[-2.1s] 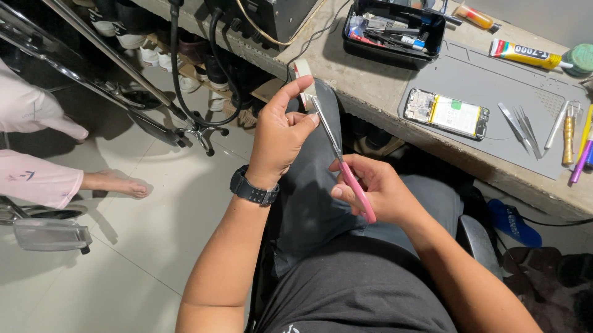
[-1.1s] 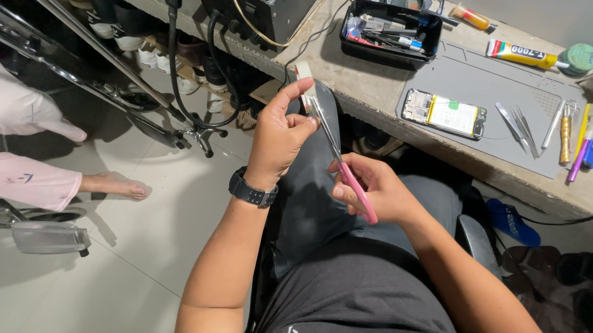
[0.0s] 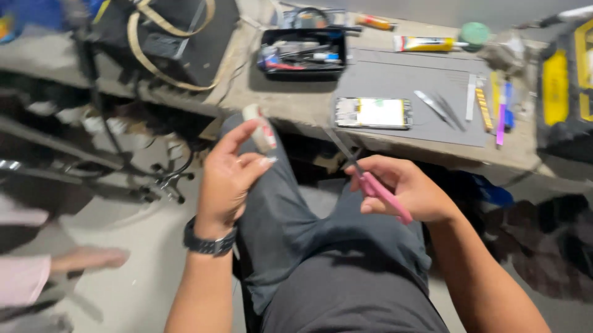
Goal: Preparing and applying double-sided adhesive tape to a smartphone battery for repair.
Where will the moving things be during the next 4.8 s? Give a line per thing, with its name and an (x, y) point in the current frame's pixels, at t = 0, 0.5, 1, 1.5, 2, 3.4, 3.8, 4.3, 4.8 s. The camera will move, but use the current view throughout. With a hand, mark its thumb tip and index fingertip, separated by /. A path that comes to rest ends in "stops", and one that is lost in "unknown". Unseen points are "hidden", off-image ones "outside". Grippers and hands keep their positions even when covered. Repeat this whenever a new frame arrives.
white tape roll: (260, 129) (275, 132) (281, 133) (277, 131) (255, 137) (278, 151) (281, 151) (280, 153) (274, 151)
pink-handled scissors: (367, 178) (321, 130) (312, 131) (311, 133) (333, 189) (316, 180) (315, 179) (317, 181) (324, 185)
left hand: (272, 160)/(253, 122) (288, 167)/(276, 123) (290, 169)/(280, 129) (285, 167)/(276, 129) (258, 171)/(259, 130) (273, 185)/(280, 147) (271, 187)/(277, 146) stops
right hand: (359, 209)/(350, 174) (299, 170)/(311, 130) (294, 165)/(309, 126) (294, 167)/(310, 127) (352, 218)/(325, 195) (341, 205)/(313, 185) (339, 207)/(312, 186) (340, 207)/(316, 187) (354, 213)/(321, 189)

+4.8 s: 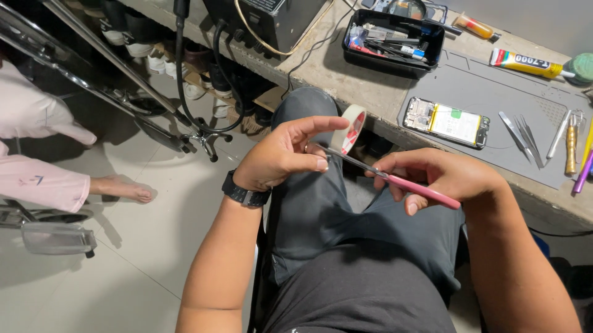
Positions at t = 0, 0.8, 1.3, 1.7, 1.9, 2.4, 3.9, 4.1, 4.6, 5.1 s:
white tape roll: (348, 130) (392, 124) (402, 122) (357, 80) (331, 58) (326, 72) (335, 72) stops
pink-handled scissors: (387, 178) outside (591, 191) (579, 193) hidden hidden (586, 195) stops
straight metal tweezers: (514, 135) (514, 135) (514, 135) (514, 135) (514, 135) (514, 135) (514, 135) (506, 127) (510, 109) (490, 120)
left hand: (329, 167)/(347, 126) (364, 156)/(383, 119) (379, 151)/(395, 115) (346, 114)/(367, 83) (321, 98)/(352, 72) (322, 94)/(348, 76) (408, 129)/(433, 100) (410, 131)/(435, 100) (411, 136)/(436, 105) (414, 137)/(439, 106)
right hand: (410, 213)/(375, 182) (572, 191)/(587, 183) (578, 205)/(578, 202) (562, 199)/(574, 205) (555, 168)/(583, 159) (479, 134)/(500, 117) (532, 136)/(528, 130) (509, 141)/(515, 136) (506, 123)/(507, 113) (491, 119)/(484, 118)

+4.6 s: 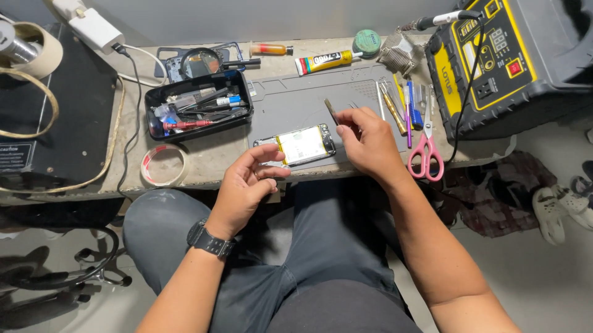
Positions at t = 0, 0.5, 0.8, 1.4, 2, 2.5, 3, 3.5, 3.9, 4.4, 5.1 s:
straight metal tweezers: (335, 116) (325, 136) (330, 132) (308, 144) (307, 143) (317, 137) (345, 125) (354, 122) (348, 125) (353, 124) (353, 124)
left hand: (272, 187)/(275, 147) (276, 186)/(278, 146) (273, 180)/(264, 137) (261, 177)/(242, 127) (260, 176)/(241, 126) (258, 177)/(242, 128) (269, 177)/(275, 147) (284, 177)/(274, 132) (275, 172)/(268, 133) (278, 176)/(267, 130) (284, 177)/(277, 132)
right hand: (340, 127)/(336, 119) (324, 136)/(320, 134) (317, 143)/(318, 132) (291, 152)/(295, 144) (288, 153)/(293, 145) (295, 149)/(301, 139) (323, 137)/(328, 128) (333, 135)/(340, 127) (327, 138)/(333, 129) (332, 135)/(338, 127) (333, 134)/(339, 127)

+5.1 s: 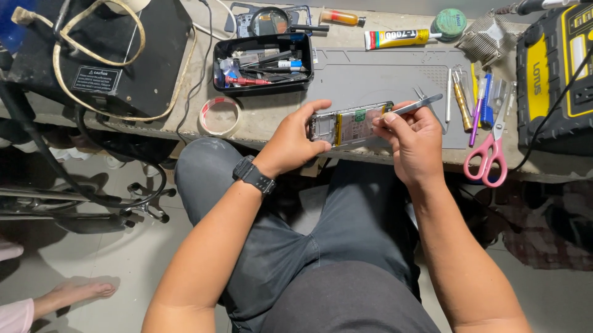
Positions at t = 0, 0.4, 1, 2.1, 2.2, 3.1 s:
straight metal tweezers: (410, 107) (423, 100) (404, 99) (360, 99) (361, 99) (390, 83)
opened smartphone with exposed battery: (351, 124) (343, 111) (343, 121) (344, 145) (345, 144) (356, 129)
left hand: (327, 148)/(330, 102) (330, 141)/(331, 119) (340, 161)/(338, 115) (316, 121)/(320, 117) (317, 126)/(320, 114) (329, 117)/(328, 112)
right hand: (387, 113)/(395, 108) (405, 105)/(412, 98) (386, 108)/(392, 97) (357, 107)/(354, 98) (357, 106)/(355, 98) (387, 90)/(383, 82)

